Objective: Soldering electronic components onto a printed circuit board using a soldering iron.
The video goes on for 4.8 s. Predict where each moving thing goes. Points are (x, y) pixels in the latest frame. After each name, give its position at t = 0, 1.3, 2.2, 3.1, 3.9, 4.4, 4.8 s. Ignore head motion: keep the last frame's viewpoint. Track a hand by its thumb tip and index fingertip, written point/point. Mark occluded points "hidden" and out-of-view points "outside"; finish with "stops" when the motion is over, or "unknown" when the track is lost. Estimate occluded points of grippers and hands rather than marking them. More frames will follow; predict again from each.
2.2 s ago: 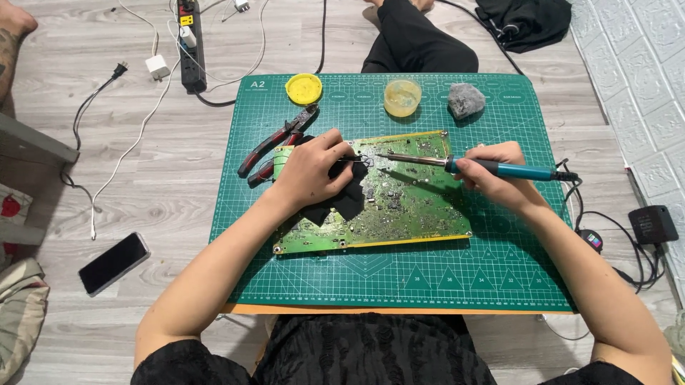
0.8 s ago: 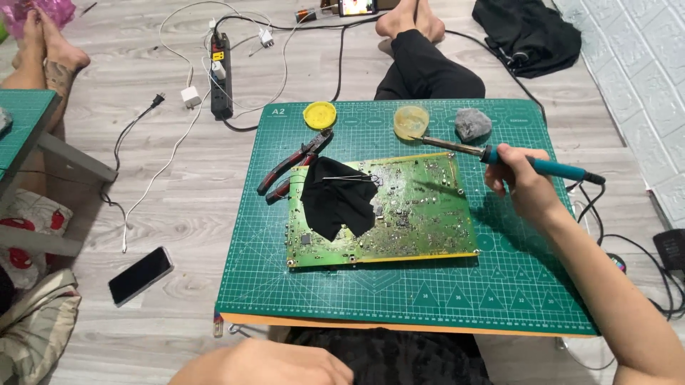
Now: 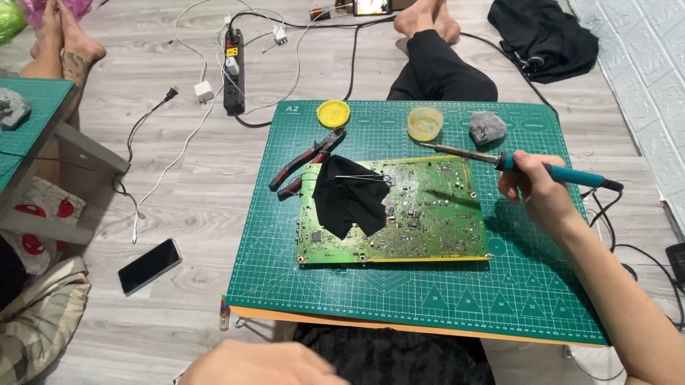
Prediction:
teal-handled soldering iron: (514, 163) (492, 192) (486, 214) (463, 223) (457, 216) stops
small black cloth: (350, 198) (353, 209) stops
metal tweezers: (359, 178) (369, 176) stops
left hand: outside/(308, 381) (376, 182)/(372, 171) (375, 178)/(373, 171) (375, 181)/(373, 175) stops
right hand: (517, 154)/(508, 182) (493, 185)/(495, 205) (480, 222)/(489, 210) (456, 229)/(469, 217) (454, 220)/(467, 210) stops

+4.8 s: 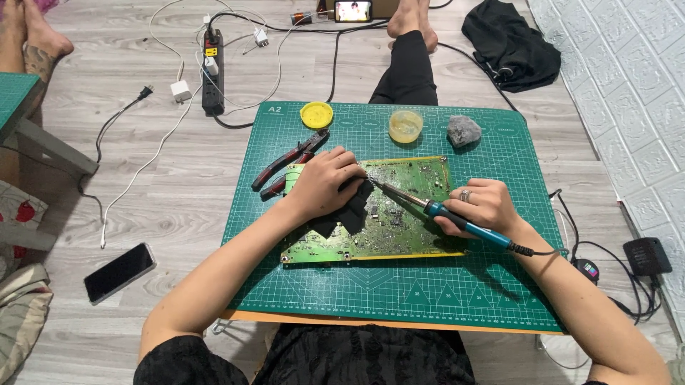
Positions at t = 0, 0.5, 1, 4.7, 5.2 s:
teal-handled soldering iron: (441, 212) (454, 199) (506, 150) (499, 154) (488, 160)
small black cloth: (341, 211) (342, 210) (344, 209) (326, 205) (334, 213)
metal tweezers: (355, 178) (356, 177) (356, 176) (342, 182) (342, 182)
left hand: (361, 179)/(360, 177) (361, 181)/(360, 176) (361, 182)/(362, 167) (245, 354)/(252, 344) (364, 194)/(358, 174)
right hand: (437, 215)/(449, 209) (455, 199)/(461, 202) (516, 135)/(494, 158) (517, 303)/(507, 297) (488, 179)/(490, 146)

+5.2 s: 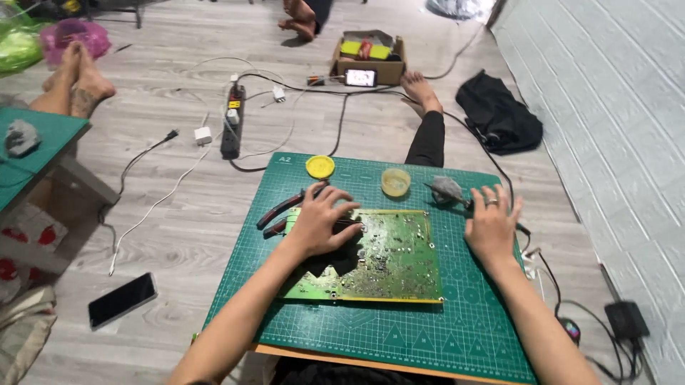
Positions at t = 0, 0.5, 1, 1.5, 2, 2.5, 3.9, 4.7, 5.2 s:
teal-handled soldering iron: (473, 204) (480, 187) (434, 219) (431, 218) (429, 221) (428, 221) (431, 232) (427, 225) (429, 224)
small black cloth: (334, 244) (339, 249) (334, 252) (332, 251) (332, 252) (331, 253) (322, 261) (284, 260) (262, 241)
left hand: (361, 229)/(357, 211) (351, 228)/(352, 211) (348, 225)/(347, 219) (349, 226)/(347, 220) (350, 225)/(348, 221) (349, 227)/(347, 222) (332, 264)/(328, 217) (303, 233)/(306, 235) (336, 224)/(331, 217)
right hand: (474, 221)/(474, 192) (481, 197)/(472, 178) (440, 213)/(429, 205) (440, 212)/(429, 206) (438, 212)/(426, 208) (439, 215)/(425, 210) (436, 230)/(425, 222) (435, 222)/(423, 215) (436, 221)/(424, 215)

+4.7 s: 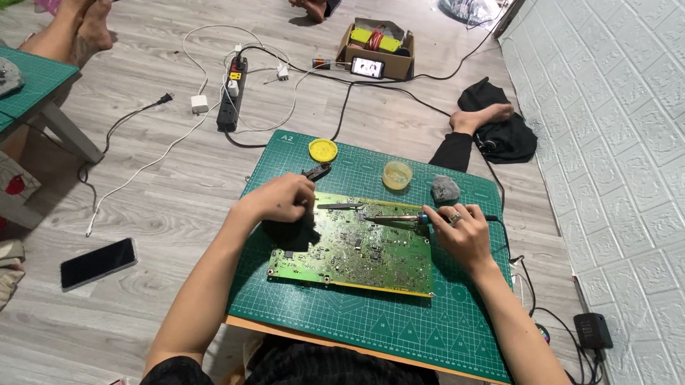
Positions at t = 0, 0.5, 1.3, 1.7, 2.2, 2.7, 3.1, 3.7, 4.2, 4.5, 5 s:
teal-handled soldering iron: (428, 218) (429, 217) (432, 215) (436, 214) (437, 214) (438, 212) (441, 211) stops
small black cloth: (289, 230) (270, 207) stops
metal tweezers: (338, 206) (345, 205) (350, 211) (351, 216) (352, 212) (350, 205) stops
left hand: (303, 210)/(306, 213) (337, 207)/(332, 199) (342, 205)/(335, 204) (345, 210)/(336, 207) (345, 213)/(338, 208) (347, 204)/(346, 202) (348, 204)/(346, 203) (349, 204)/(345, 202) (343, 204)/(350, 198) (338, 206)/(351, 194) (338, 206)/(339, 202)
right hand: (435, 216)/(425, 208) (436, 215)/(426, 208) (438, 213)/(428, 206) (442, 210)/(432, 201) (445, 207)/(435, 200) (444, 206)/(440, 192) (450, 206)/(444, 190) (449, 203)/(448, 194) stops

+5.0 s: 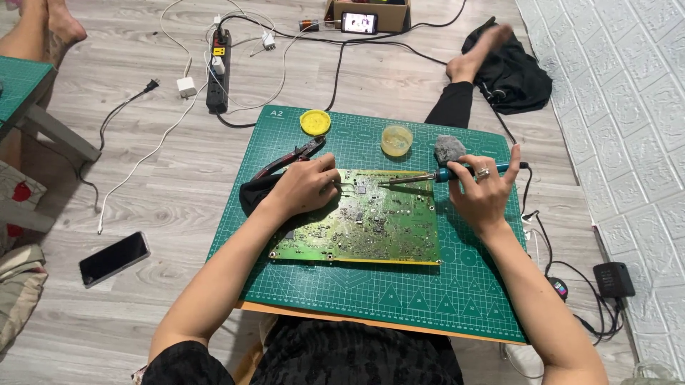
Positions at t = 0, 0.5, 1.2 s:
left hand: (333, 185)/(332, 180) (343, 173)/(341, 171) (345, 175)/(348, 172)

